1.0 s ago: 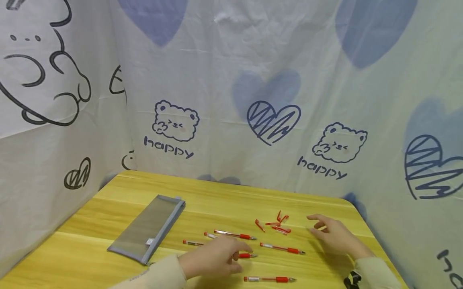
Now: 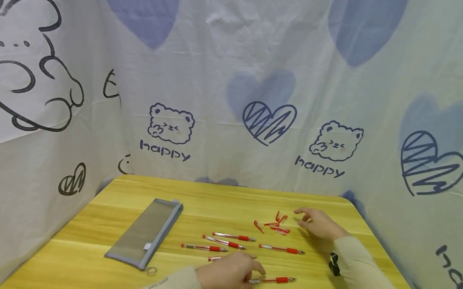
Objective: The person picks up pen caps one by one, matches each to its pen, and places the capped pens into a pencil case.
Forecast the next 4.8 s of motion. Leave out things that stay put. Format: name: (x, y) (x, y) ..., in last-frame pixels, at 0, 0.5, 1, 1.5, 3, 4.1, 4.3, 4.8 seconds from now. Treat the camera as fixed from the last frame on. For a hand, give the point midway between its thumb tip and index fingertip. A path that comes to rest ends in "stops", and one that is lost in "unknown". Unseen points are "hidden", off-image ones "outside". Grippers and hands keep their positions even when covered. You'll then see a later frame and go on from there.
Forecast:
red gel pen with clear barrel: (271, 280) (271, 280) (271, 281) (267, 282) (239, 256) (220, 236) (217, 234) (214, 233)
left hand: (260, 276) (260, 278) (260, 277) (256, 276) (226, 252) (209, 235) (207, 233) (204, 232)
right hand: (291, 214) (287, 214) (283, 214) (282, 215) (284, 217) (288, 222) stops

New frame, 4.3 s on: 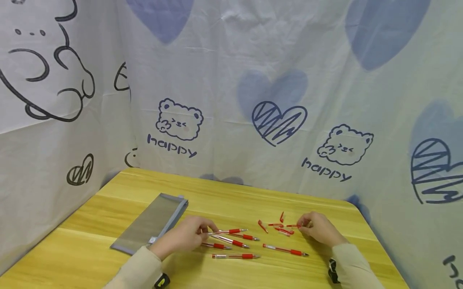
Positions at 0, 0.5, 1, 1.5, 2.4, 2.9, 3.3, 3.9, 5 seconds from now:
red gel pen with clear barrel: (224, 232) (220, 231) (219, 230) (218, 230) (218, 230) (219, 232) (220, 233) (222, 236) (226, 241)
red pen cap: (293, 226) (294, 226) (299, 228) (301, 230) (298, 231) (294, 233) (285, 235) (273, 235) (254, 240)
right hand: (293, 224) (295, 227) (299, 228) (301, 230) (298, 232) (293, 234) (285, 235) (274, 237) (255, 239)

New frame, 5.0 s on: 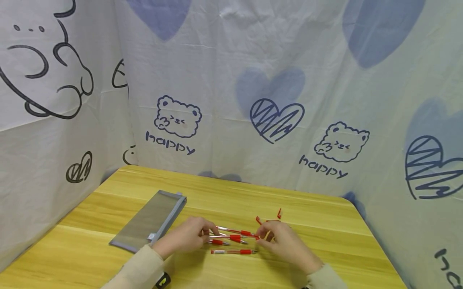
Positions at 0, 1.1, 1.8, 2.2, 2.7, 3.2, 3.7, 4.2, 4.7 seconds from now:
red gel pen with clear barrel: (224, 237) (225, 237) (227, 233) (229, 233) (233, 233) (233, 234) (234, 234) (228, 228) (219, 219)
red pen cap: (252, 236) (249, 237) (250, 235) (251, 235) (254, 234) (254, 234) (253, 227) (246, 224) (236, 216)
left hand: (212, 233) (218, 233) (220, 230) (221, 229) (223, 229) (224, 230) (225, 234) (219, 226) (211, 218)
right hand: (253, 235) (248, 233) (250, 230) (252, 232) (255, 231) (255, 230) (253, 223) (256, 219) (266, 220)

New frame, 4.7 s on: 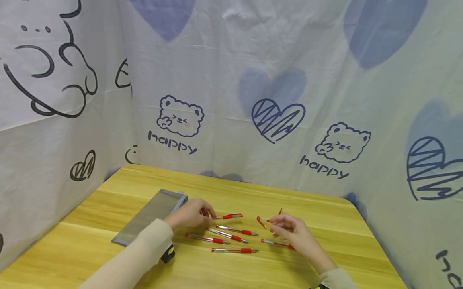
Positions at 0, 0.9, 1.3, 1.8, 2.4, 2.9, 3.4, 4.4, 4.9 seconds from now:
red gel pen with clear barrel: (220, 218) (213, 210) stops
red pen cap: (237, 215) (228, 209) stops
left hand: (212, 217) (207, 208) (206, 206) (209, 205) (214, 212) (214, 223) (212, 233) (204, 234) (205, 234)
right hand: (267, 219) (282, 219) (286, 219) (289, 220) (292, 220) (293, 220) (295, 218) (289, 211) (285, 210)

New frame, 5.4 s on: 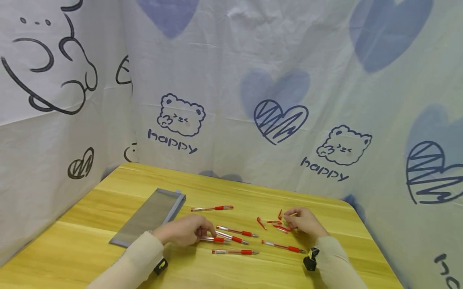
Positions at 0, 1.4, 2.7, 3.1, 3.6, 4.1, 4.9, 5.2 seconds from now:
red gel pen with clear barrel: (208, 238) (204, 231) (203, 229) (203, 229) (203, 228) (206, 228) (209, 227) (210, 228)
red pen cap: (280, 214) (279, 213) (287, 215) (286, 214) (282, 218) (275, 224) (265, 231) (259, 235)
left hand: (204, 232) (203, 224) (201, 222) (200, 222) (201, 222) (204, 223) stops
right hand: (280, 213) (279, 214) (286, 216) (287, 216) (282, 219) (277, 224) (267, 229) (261, 232)

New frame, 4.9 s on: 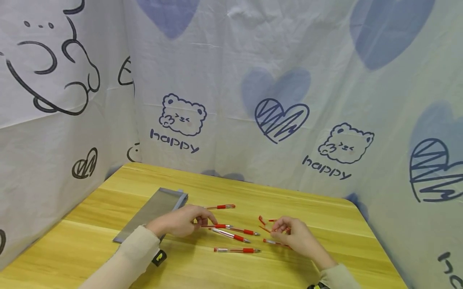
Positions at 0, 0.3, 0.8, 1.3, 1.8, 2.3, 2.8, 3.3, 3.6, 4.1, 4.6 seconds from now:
red gel pen with clear barrel: (211, 226) (212, 227) (215, 230) (218, 233) (220, 234) (223, 235) (226, 236) (226, 236) (229, 234) (232, 231) (237, 230)
red pen cap: (266, 230) (260, 234) (252, 237) (246, 240) (243, 239) (245, 240) (247, 241) (246, 240) (250, 237) (253, 234) (259, 233)
left hand: (209, 222) (209, 222) (213, 224) (214, 226) (216, 229) (220, 229) (224, 231) (227, 233) (229, 231) (235, 230) (241, 227)
right hand: (268, 228) (262, 231) (257, 234) (250, 236) (247, 237) (248, 237) (249, 236) (248, 235) (249, 234) (254, 231) (258, 230)

